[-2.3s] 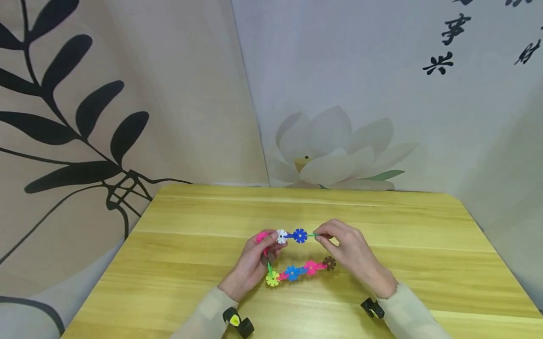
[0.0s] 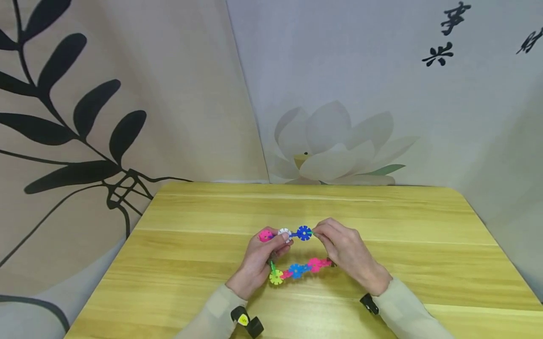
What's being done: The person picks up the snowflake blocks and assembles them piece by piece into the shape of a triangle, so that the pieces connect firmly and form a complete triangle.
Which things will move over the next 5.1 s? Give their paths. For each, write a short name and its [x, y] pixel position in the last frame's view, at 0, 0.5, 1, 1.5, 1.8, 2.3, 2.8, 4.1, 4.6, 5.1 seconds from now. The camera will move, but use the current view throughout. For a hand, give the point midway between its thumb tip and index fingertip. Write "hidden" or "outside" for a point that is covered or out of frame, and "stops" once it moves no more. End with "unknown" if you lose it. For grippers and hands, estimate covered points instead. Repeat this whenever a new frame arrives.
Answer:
multicolored snowflake block assembly: [294, 253] [295, 247] [295, 246] [295, 245] [296, 247] [301, 251] [304, 258] stops
left hand: [280, 236] [281, 228] [277, 224] [275, 225] [273, 226] [280, 238] [282, 243] [292, 239] stops
right hand: [310, 235] [313, 226] [334, 229] [327, 233] [324, 229] [324, 224] [320, 225] [314, 222] stops

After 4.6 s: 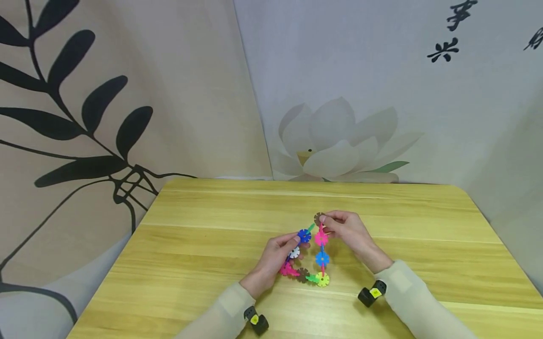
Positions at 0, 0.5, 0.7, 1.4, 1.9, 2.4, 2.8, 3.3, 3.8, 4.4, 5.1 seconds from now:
right hand: [315, 219] [313, 220] [313, 218] [308, 219] [306, 220] [306, 218] [311, 216] [305, 214] [302, 217] stops

